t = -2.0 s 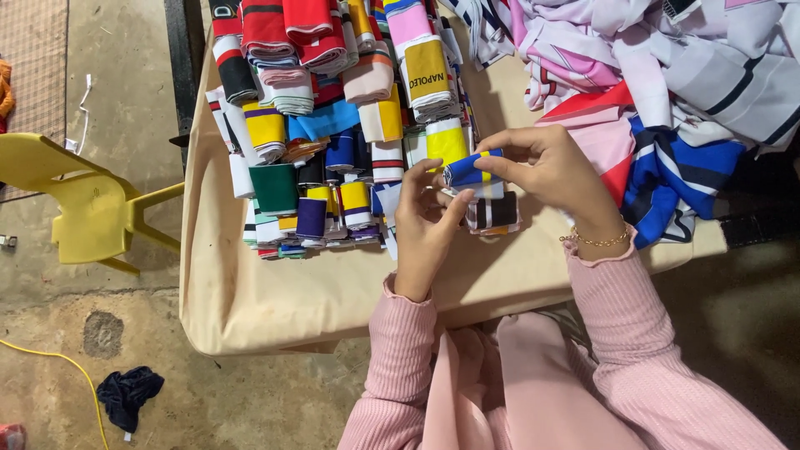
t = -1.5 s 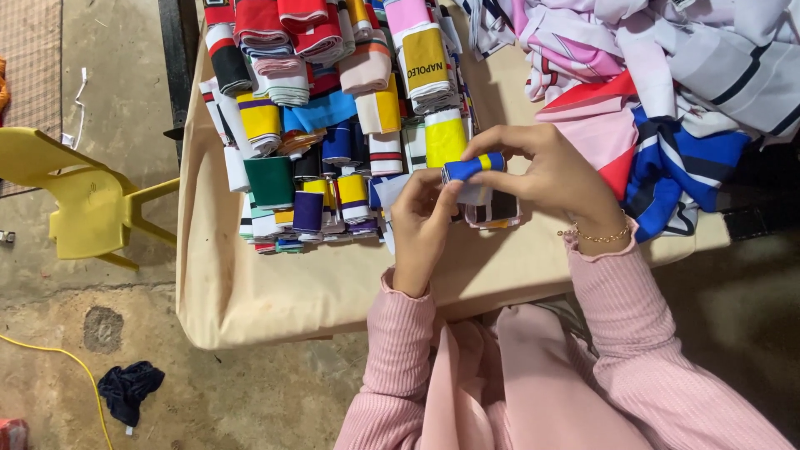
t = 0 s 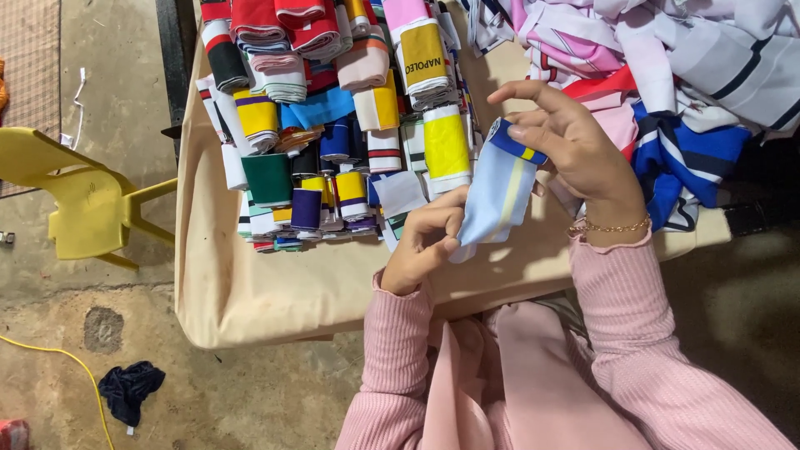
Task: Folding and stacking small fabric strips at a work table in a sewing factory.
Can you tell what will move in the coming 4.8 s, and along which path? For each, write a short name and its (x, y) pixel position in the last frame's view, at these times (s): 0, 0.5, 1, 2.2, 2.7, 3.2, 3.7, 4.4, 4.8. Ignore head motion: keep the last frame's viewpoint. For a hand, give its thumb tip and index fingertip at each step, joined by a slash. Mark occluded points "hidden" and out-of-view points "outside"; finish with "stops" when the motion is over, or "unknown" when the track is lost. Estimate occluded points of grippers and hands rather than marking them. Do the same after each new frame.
blue fabric strip with yellow stripe: (500, 188) (502, 223) (479, 205) (521, 202) (521, 210) (529, 220) (506, 238) (504, 215) (500, 225)
left hand: (457, 241)/(447, 248) (489, 200)/(495, 190) (445, 179)/(442, 172) (518, 254)/(530, 247) (498, 253)/(521, 239) (509, 260)/(534, 256) (486, 272)/(512, 258) (510, 297)/(549, 300) (499, 271)/(537, 265)
right hand: (511, 126)/(491, 102) (555, 147)/(509, 149) (490, 210)/(494, 221) (557, 135)/(516, 151) (530, 164)/(514, 186) (535, 165)/(494, 181) (524, 202)/(492, 201) (536, 144)/(497, 142) (504, 208)/(479, 186)

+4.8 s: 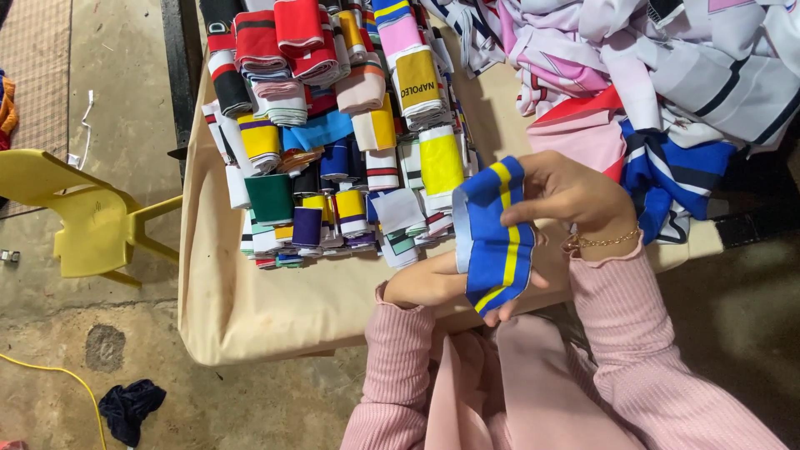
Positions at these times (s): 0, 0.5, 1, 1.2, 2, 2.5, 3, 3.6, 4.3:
blue fabric strip with yellow stripe: (495, 235) (475, 228) (481, 214) (481, 189) (482, 249) (479, 234) (478, 243) (473, 214) (473, 315)
left hand: (496, 280)/(533, 273) (475, 238)/(525, 247) (484, 237)/(527, 236) (484, 239)/(525, 238) (497, 266)/(510, 278) (491, 235)/(515, 266) (488, 255)/(516, 218) (479, 231)/(517, 239) (483, 333)/(485, 368)
right hand: (499, 218)/(474, 197) (491, 178)/(480, 197) (486, 163)/(487, 158) (511, 141)/(495, 93) (497, 253)/(459, 222) (483, 214)/(464, 193) (492, 239)/(471, 217) (477, 196)/(471, 179) (517, 311)/(484, 279)

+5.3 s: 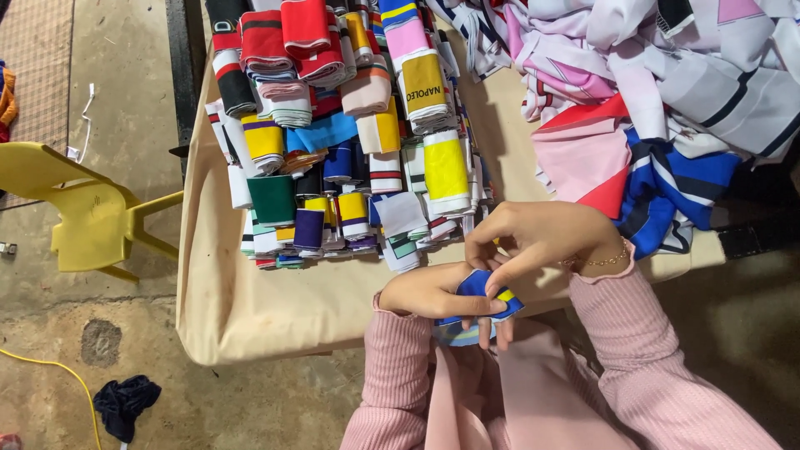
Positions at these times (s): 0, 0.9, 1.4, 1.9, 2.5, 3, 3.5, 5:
blue fabric strip with yellow stripe: (482, 302) (477, 257) (472, 252) (476, 254) (493, 229) (442, 229) (478, 208) (499, 225)
left hand: (508, 309)/(511, 335) (470, 230)/(475, 229) (467, 210)/(462, 196) (464, 207)/(463, 192) (512, 273)/(528, 258) (423, 222)/(432, 172) (403, 248)/(377, 240) (485, 232)/(457, 184)
right hand: (484, 295)/(478, 277) (477, 229)/(465, 194) (473, 206)/(464, 153) (472, 200)/(464, 156) (507, 151)/(524, 112) (467, 263)/(432, 201) (527, 161)/(520, 151) (481, 173)/(490, 183)

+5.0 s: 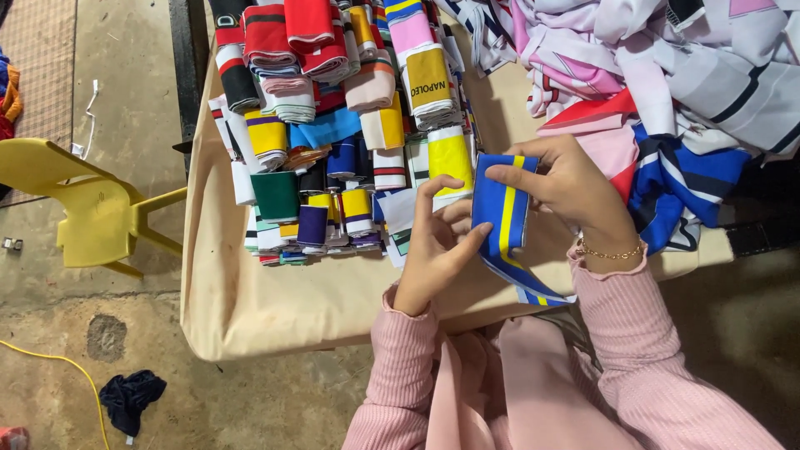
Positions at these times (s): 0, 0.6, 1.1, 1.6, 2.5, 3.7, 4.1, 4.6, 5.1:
blue fabric strip with yellow stripe: (505, 222) (501, 232) (495, 225) (483, 237) (481, 240) (480, 234) (480, 235) (484, 245) (478, 245)
left hand: (492, 230)/(463, 182) (497, 230)/(510, 204) (480, 216)/(488, 194) (468, 206)/(469, 177) (460, 199)/(461, 180) (451, 202)/(443, 171) (457, 201)/(445, 167) (464, 203)/(456, 177) (444, 204)/(460, 195)
right hand: (487, 170)/(497, 181) (485, 167)/(488, 175) (487, 162)/(490, 166) (486, 191)/(477, 179) (480, 197)/(470, 174) (475, 198)/(475, 179) (478, 195)/(476, 176) (485, 200)/(476, 184) (507, 193)/(485, 209)

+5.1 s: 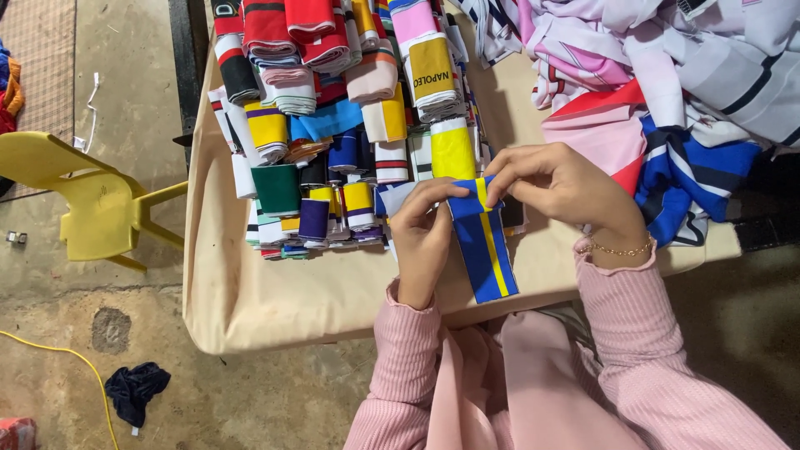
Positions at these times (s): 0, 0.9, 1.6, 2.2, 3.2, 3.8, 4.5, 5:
blue fabric strip with yellow stripe: (481, 239) (482, 223) (476, 218) (478, 208) (479, 189) (476, 203) (475, 197) (474, 192)
left hand: (446, 197)/(463, 189) (468, 195)/(465, 176) (454, 195)/(462, 180) (448, 201)/(469, 184) (459, 197)/(461, 181) (445, 210)/(466, 196) (462, 198)/(471, 186) (461, 195)/(453, 157)
right hand: (511, 187)/(488, 203) (491, 193)/(471, 168) (495, 189)/(472, 171) (485, 184)/(474, 162) (491, 192)/(476, 157) (490, 197)/(481, 148) (501, 165)/(465, 132) (491, 187)/(478, 125)

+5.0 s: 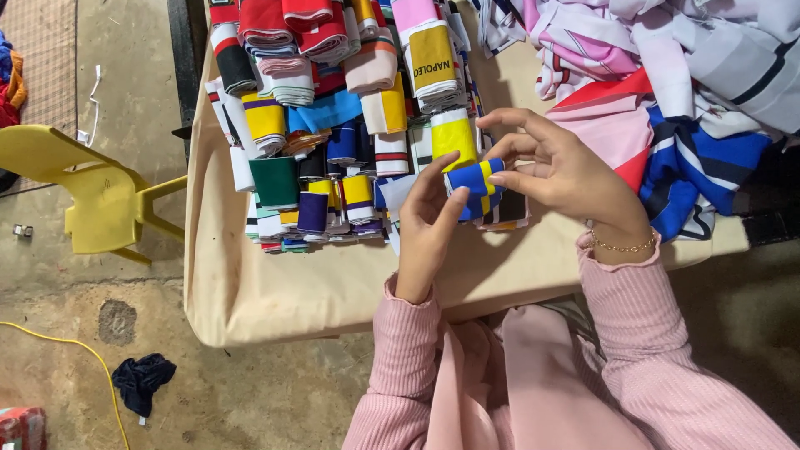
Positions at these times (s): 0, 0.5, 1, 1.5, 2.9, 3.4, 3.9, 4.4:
blue fabric strip with yellow stripe: (475, 185) (474, 175) (472, 184) (503, 206) (496, 208) (502, 212) stops
left hand: (462, 188)/(454, 150) (468, 193)/(444, 150) (440, 183)/(447, 159) (463, 189)/(457, 165) (460, 182)/(455, 159) (466, 179)/(459, 151) (378, 144)/(374, 121) (490, 229)/(492, 209)
right hand: (493, 180)/(480, 116) (491, 191)/(479, 129) (507, 173)/(479, 181) (515, 194)/(506, 182) (498, 213)/(490, 201) (477, 172)/(474, 162) (413, 107)/(414, 100) (466, 86)/(454, 83)

